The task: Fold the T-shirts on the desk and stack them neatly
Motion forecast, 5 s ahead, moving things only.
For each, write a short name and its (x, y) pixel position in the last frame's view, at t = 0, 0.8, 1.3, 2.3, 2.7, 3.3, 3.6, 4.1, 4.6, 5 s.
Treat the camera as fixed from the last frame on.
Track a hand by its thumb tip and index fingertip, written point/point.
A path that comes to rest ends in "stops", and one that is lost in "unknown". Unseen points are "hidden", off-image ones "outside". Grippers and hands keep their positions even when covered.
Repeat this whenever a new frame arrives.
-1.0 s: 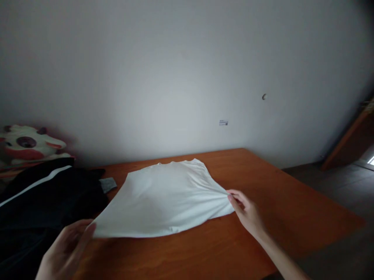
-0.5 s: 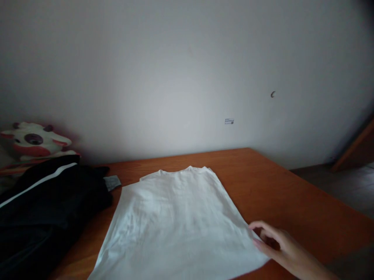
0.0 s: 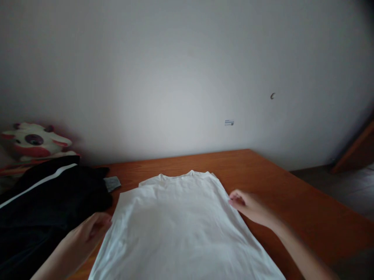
right hand: (230, 202)/(230, 202) (216, 178)/(213, 176) (216, 180)/(216, 174) (222, 182)/(220, 181) (219, 181)/(215, 177) (208, 179)/(207, 170) (204, 183)/(205, 176) (202, 183)/(206, 174) (190, 187)/(190, 180) (181, 198)/(184, 185)

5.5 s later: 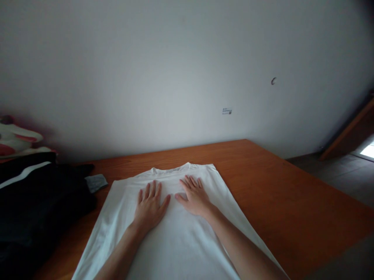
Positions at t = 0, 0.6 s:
left hand: (168, 197)/(159, 184) (164, 201)/(166, 190)

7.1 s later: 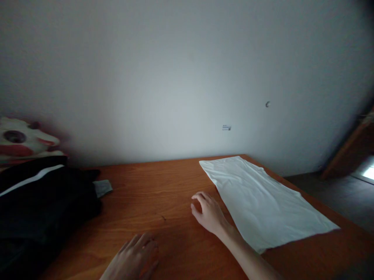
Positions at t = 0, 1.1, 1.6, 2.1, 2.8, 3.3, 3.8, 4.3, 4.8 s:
black shirt with white trim and red logo: (40, 191) (40, 191) (40, 191) (29, 227) (169, 236) (159, 241) (153, 241) (154, 244) (154, 244)
left hand: (152, 258)/(159, 246) (92, 239)/(89, 225) (65, 241)/(58, 229) (76, 241)/(85, 220) (134, 266)/(127, 216) (128, 226)/(135, 225) (89, 226)/(90, 213) outside/(146, 270) outside/(138, 267)
right hand: (195, 205)/(191, 199) (170, 263)/(168, 244) (173, 265)/(169, 245) (174, 259)/(167, 237) (189, 236)/(180, 224) (202, 208)/(193, 198) (203, 210)/(200, 204) (208, 237)/(194, 216) (203, 235)/(195, 236)

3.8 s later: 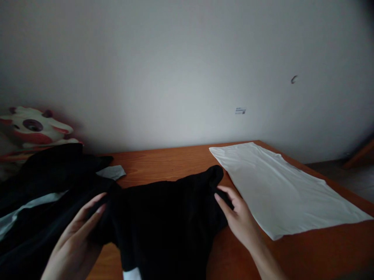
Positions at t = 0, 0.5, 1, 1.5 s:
left hand: (105, 206)/(106, 194) (155, 269)/(161, 247) (135, 265)/(153, 242) (122, 262)/(131, 234)
right hand: (216, 195)/(213, 189) (222, 220)/(207, 200) (216, 219)/(208, 219) (224, 210)/(210, 196)

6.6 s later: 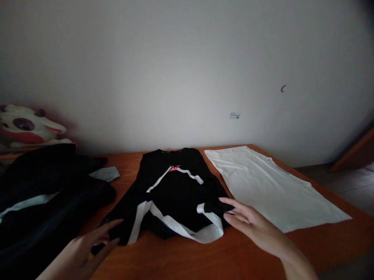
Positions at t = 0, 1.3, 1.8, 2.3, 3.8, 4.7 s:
black shirt with white trim and red logo: (174, 191) (174, 211) (174, 213) (174, 219) (173, 217) (172, 216)
right hand: (225, 214)/(221, 197) (217, 207)/(220, 221) (206, 218)/(206, 217) (210, 239)/(213, 239) (139, 185)/(142, 186) (160, 185)/(160, 181)

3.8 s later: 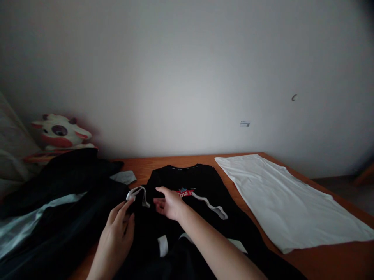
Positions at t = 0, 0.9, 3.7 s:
black shirt with white trim and red logo: (190, 222) (187, 221) (195, 213)
left hand: (135, 213)/(135, 199) (146, 227)/(154, 216) (202, 186)/(199, 183)
right hand: (157, 189)/(160, 189) (175, 190)/(174, 186) (227, 227)/(216, 221)

